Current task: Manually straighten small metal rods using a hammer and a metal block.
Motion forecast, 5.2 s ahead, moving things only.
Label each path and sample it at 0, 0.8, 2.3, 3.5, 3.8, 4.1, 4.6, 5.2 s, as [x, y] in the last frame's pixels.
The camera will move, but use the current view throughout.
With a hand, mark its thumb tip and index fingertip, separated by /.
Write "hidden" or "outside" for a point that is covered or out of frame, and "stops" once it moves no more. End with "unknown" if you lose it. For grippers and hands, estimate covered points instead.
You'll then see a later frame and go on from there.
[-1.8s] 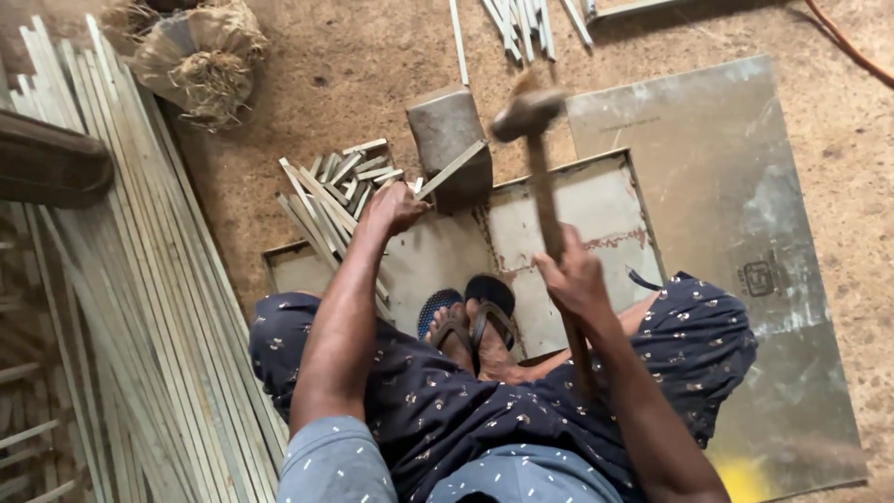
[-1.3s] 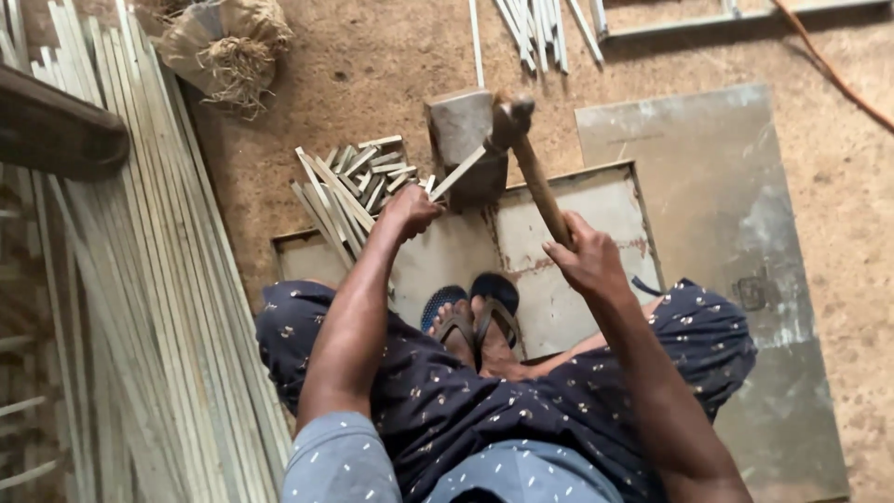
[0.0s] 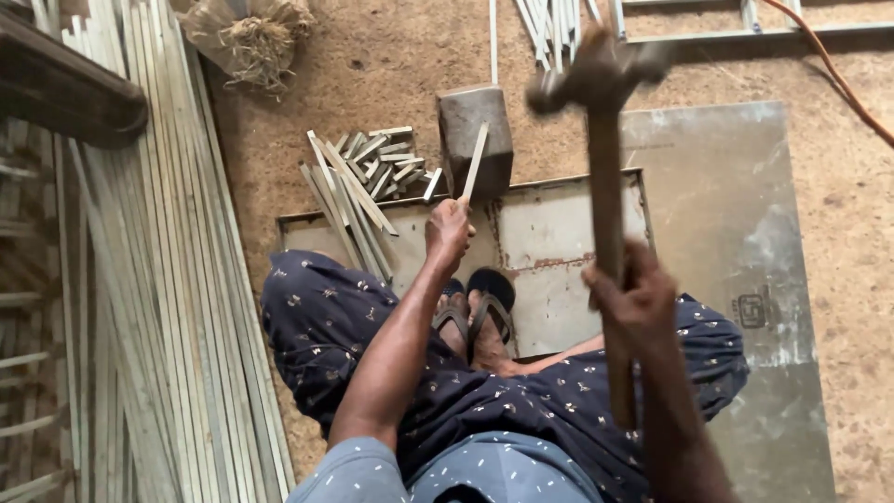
ball-peen hammer with wooden handle: [608, 203] [581, 302] [569, 341] [552, 176] [546, 162] [563, 241] [681, 128] [582, 304]
short square metal rod: [474, 168] [485, 157] [488, 134] [491, 162] [492, 158] [494, 165] [488, 167] [495, 169]
left hand: [466, 199]/[470, 215] [483, 187]/[473, 176] [481, 157]/[495, 167] [487, 188]/[491, 209] [488, 196]/[488, 215] [481, 198]/[493, 209] [492, 202]/[496, 217] [494, 207]/[497, 219]
right hand: [588, 270]/[602, 246] [562, 309]/[568, 303] [559, 324]/[560, 325] [547, 214]/[559, 186] [550, 201]/[559, 193] [542, 277]/[550, 262] [598, 211]/[620, 185] [559, 307]/[567, 292]

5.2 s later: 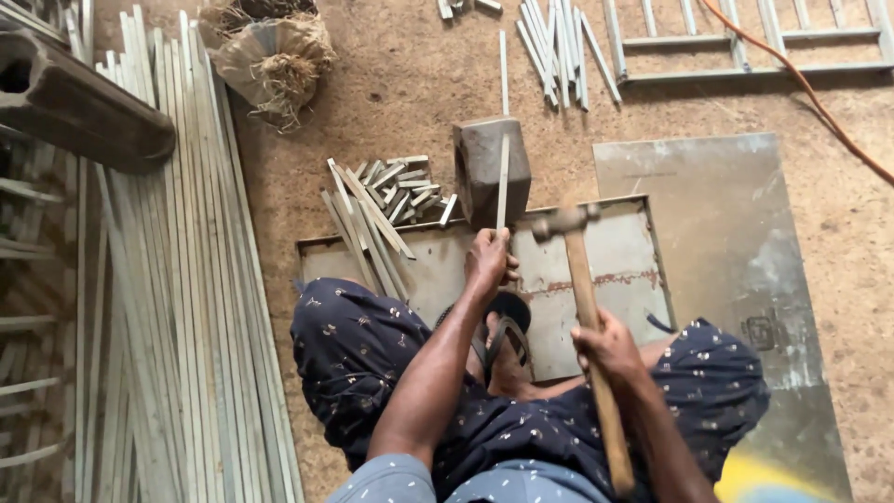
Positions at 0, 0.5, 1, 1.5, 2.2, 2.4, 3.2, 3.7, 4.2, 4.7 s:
ball-peen hammer with wooden handle: [592, 324] [583, 380] [586, 383] [582, 368] stops
short square metal rod: [503, 193] [515, 215] [563, 311] [587, 86] [607, 73] stops
short square metal rod: [345, 238] [345, 238] [345, 238] [345, 238] [345, 238] [345, 238] [345, 238] [345, 238] [341, 262] [334, 254]
left hand: [505, 230]/[507, 241] [524, 256]/[525, 257] [538, 256]/[527, 251] [504, 232]/[500, 219] [363, 202]/[360, 185] [289, 250]/[287, 239] [365, 268]/[356, 266] [362, 270]/[346, 270] [360, 263]/[362, 268] [354, 269]/[353, 271]
right hand: [570, 328]/[577, 313] [564, 308]/[571, 295] [556, 300]/[554, 291] [562, 212]/[567, 196] [555, 327]/[574, 299] [555, 333]/[577, 296] [569, 337]/[586, 301] [563, 341]/[580, 301] [567, 326]/[579, 298] [561, 331]/[574, 298]

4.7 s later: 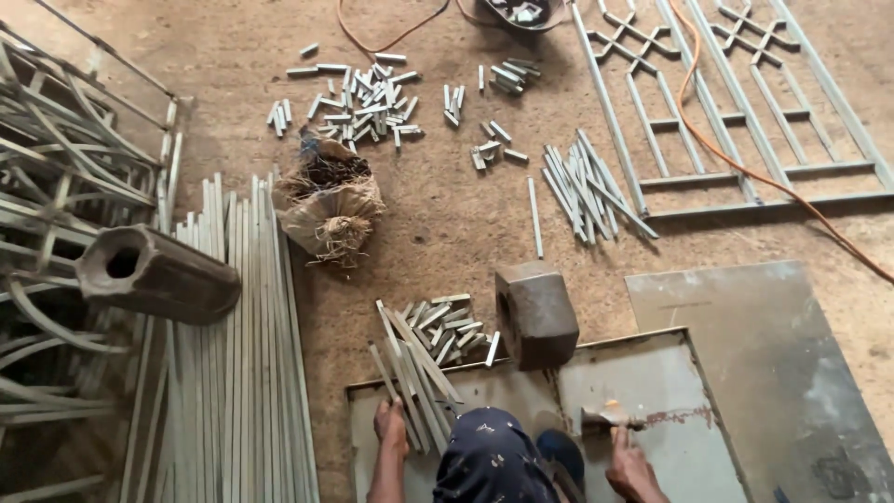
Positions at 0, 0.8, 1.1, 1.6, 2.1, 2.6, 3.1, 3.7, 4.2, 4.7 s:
ball-peen hammer with wooden handle: [624, 454] [624, 454] [624, 454] outside outside [744, 306] [687, 301] [671, 334] [656, 273] [630, 294]
short square metal rod: [393, 391] outside outside [589, 341] [574, 335] [572, 331] [564, 329] [569, 329] stops
left hand: [400, 394]/[397, 395] [323, 473]/[336, 472] [339, 467]/[339, 423] [558, 349]/[562, 349] [551, 352]/[557, 355] [555, 349]/[560, 363] stops
right hand: [620, 465]/[628, 425] [552, 499]/[562, 477] outside/[561, 490] [645, 483]/[673, 461] [648, 491]/[650, 486] [702, 392]/[723, 383] [676, 357]/[685, 339] [662, 384]/[668, 368] [650, 336]/[663, 325] [638, 338]/[647, 326]

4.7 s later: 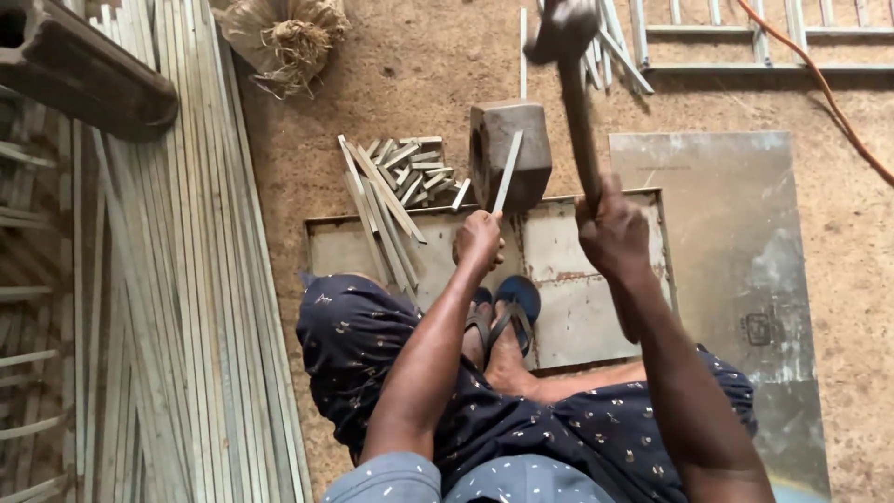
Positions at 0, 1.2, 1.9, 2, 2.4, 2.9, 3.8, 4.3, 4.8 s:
ball-peen hammer with wooden handle: [587, 154] [607, 137] [588, 381] [586, 387] [578, 383] [580, 384] [593, 362] [580, 197] [602, 197]
short square metal rod: [506, 182] [500, 173] [504, 160] [498, 160] [506, 161] [516, 149] [513, 176] [520, 173] [519, 186]
left hand: [497, 211]/[499, 227] [492, 203]/[495, 220] [503, 198]/[503, 195] [502, 202]/[496, 194] [505, 194]/[509, 197] [504, 151]/[520, 162] [514, 204]/[515, 212] [518, 210]/[520, 228] [515, 221]/[518, 243]
right hand: [581, 199]/[594, 187] [587, 188]/[599, 180] [572, 369]/[576, 368] [573, 365]/[575, 367] [567, 363]/[568, 366] [567, 364]/[570, 367] [575, 371]/[585, 350] [573, 235]/[590, 221] [590, 225]/[607, 220]

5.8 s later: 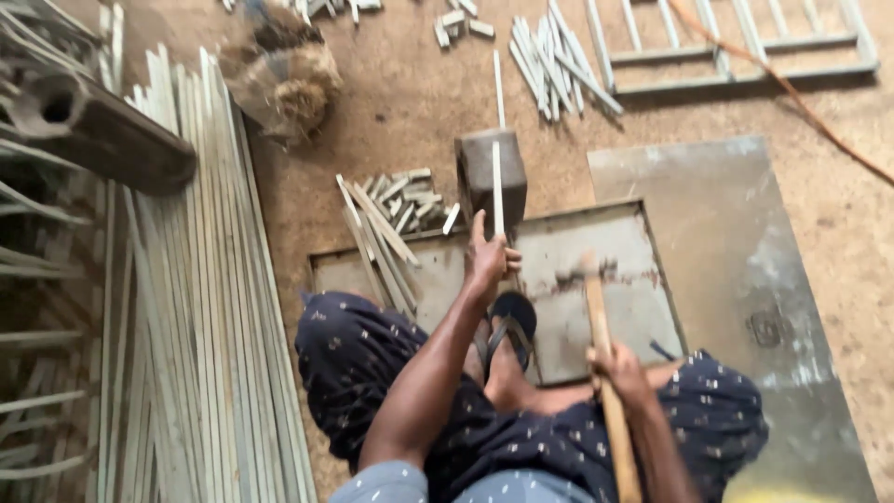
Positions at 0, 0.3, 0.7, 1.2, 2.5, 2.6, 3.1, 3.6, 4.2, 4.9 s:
ball-peen hammer with wooden handle: [605, 363] [585, 380] [579, 367] [575, 373] [540, 221] [541, 255] [594, 363] [637, 272] [596, 248] [598, 262]
short square metal rod: [499, 200] [502, 180] [504, 128] [503, 141] [485, 211] [478, 210] [477, 200] [473, 187] stops
left hand: [499, 234]/[485, 219] [501, 179]/[517, 162] [511, 142]/[503, 145] [496, 173]/[484, 191] [484, 229]/[488, 245] [482, 229]/[484, 246] [454, 215]/[450, 215] [443, 203]/[440, 204] stops
right hand: [586, 354]/[588, 348] [576, 362]/[579, 369] [567, 376]/[567, 379] [564, 366]/[566, 369] [539, 236]/[552, 221] [529, 267]/[537, 248] [576, 355]/[582, 355] [610, 306]/[621, 296] [578, 251]/[587, 240] [578, 260]/[586, 254]

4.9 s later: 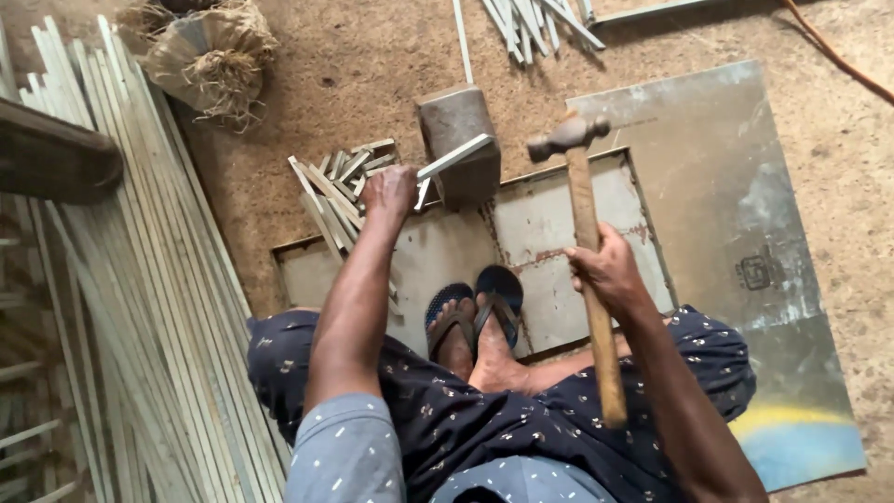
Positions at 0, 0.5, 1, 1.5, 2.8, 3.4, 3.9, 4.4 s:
ball-peen hammer with wooden handle: [590, 251] [558, 246] [608, 174] [629, 229] [594, 331] [582, 348] [604, 284] [546, 208]
short square metal rod: [446, 162] [446, 169] [447, 169] [449, 173] [450, 155] [460, 190] [471, 179] [470, 186]
left hand: [407, 184]/[411, 190] [408, 178]/[409, 176] [406, 178]/[410, 177] [409, 175]/[410, 175] [414, 177]/[416, 174] [461, 217]/[465, 219] [477, 208]/[481, 221] [474, 208]/[480, 224]
right hand: [568, 252]/[576, 242] [539, 249]/[548, 233] [571, 222]/[589, 202] [601, 240]/[613, 225] [576, 320]/[579, 313] [565, 326]/[567, 325] [585, 317]/[598, 299] [537, 220]/[551, 196]

